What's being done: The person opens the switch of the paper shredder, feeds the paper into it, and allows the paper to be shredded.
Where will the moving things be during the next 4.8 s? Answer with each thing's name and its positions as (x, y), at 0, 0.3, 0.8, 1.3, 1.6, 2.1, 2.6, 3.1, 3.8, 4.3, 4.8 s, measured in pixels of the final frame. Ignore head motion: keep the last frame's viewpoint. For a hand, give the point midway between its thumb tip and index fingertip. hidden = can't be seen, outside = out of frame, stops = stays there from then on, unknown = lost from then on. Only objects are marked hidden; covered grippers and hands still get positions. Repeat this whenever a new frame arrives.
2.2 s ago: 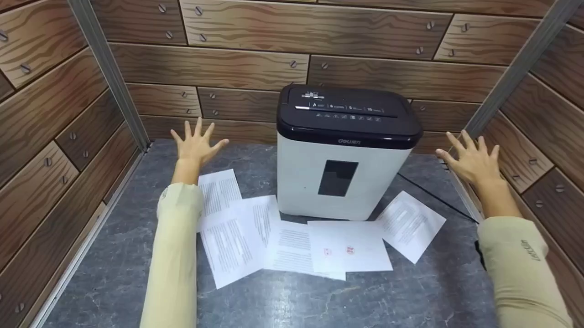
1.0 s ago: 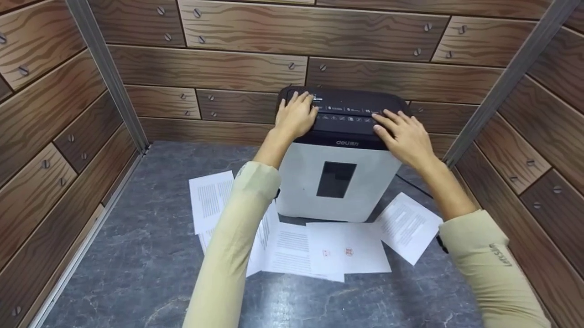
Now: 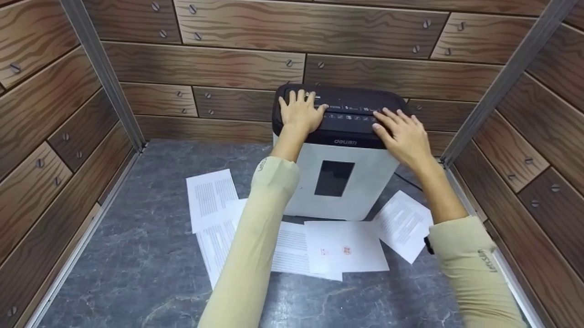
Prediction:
left hand: (327, 106) (327, 105) (326, 106) (328, 105) (326, 105) (329, 110) (326, 134) (326, 135) (322, 143) (334, 213) (331, 264)

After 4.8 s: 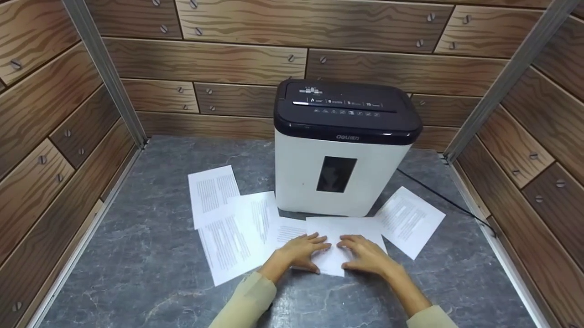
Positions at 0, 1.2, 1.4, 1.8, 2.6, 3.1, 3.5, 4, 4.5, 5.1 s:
paper sheet with red stamps: (347, 241) (347, 236) (349, 230) (361, 224) (339, 213) (338, 211) (338, 209) (342, 200) (350, 171) (360, 111)
left hand: (333, 260) (336, 247) (340, 240) (341, 235) (313, 211) (306, 205) (305, 205) (305, 195) (305, 169) (308, 113)
right hand: (348, 257) (352, 251) (357, 241) (361, 226) (386, 213) (390, 211) (390, 209) (398, 200) (416, 175) (437, 117)

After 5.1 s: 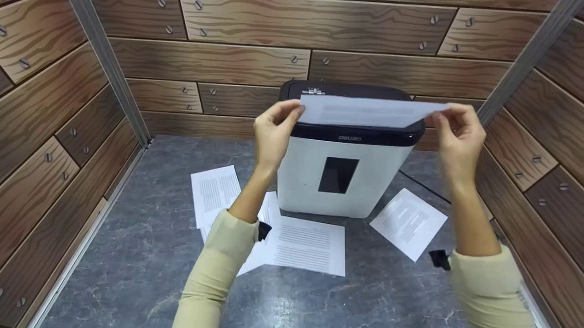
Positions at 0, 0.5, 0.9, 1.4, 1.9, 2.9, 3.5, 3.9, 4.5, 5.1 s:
paper sheet with red stamps: (362, 112) (358, 101) (359, 100) (357, 100) (354, 100) (348, 104) hidden hidden hidden hidden
left hand: (311, 113) (311, 101) (312, 100) (312, 104) (311, 106) (319, 127) stops
right hand: (439, 118) (424, 109) (421, 108) (415, 114) (412, 116) (402, 133) stops

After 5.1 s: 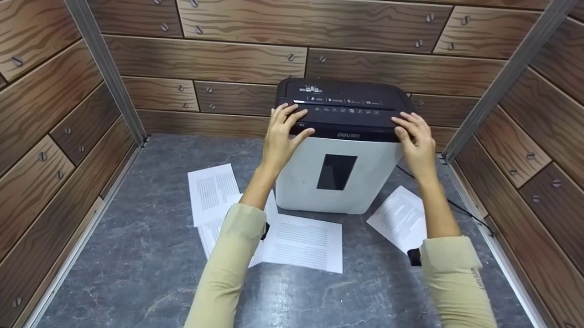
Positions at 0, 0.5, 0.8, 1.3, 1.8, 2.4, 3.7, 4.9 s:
white printed text sheet: (301, 242) (301, 242) (301, 242) (301, 242) (301, 242) (302, 242) (306, 239) (320, 213)
right hand: (401, 130) (400, 130) (400, 130) (401, 133) (379, 173) (330, 232) (345, 221) (369, 206)

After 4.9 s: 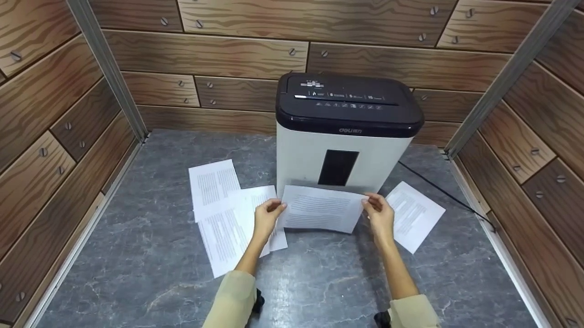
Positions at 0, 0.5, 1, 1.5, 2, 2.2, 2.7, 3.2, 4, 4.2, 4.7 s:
white printed text sheet: (321, 209) (322, 210) (326, 203) (336, 187) (355, 148) (360, 122) (360, 99) (358, 96) (356, 92) (355, 93) (348, 93)
left hand: (293, 206) (292, 207) (294, 204) (298, 186) (301, 147) (302, 128) (308, 104) (310, 101) (311, 104) (313, 106) (312, 109)
right hand: (370, 202) (370, 210) (375, 203) (394, 181) (425, 145) (435, 125) (430, 103) (419, 103) (414, 110) (413, 111) (410, 112)

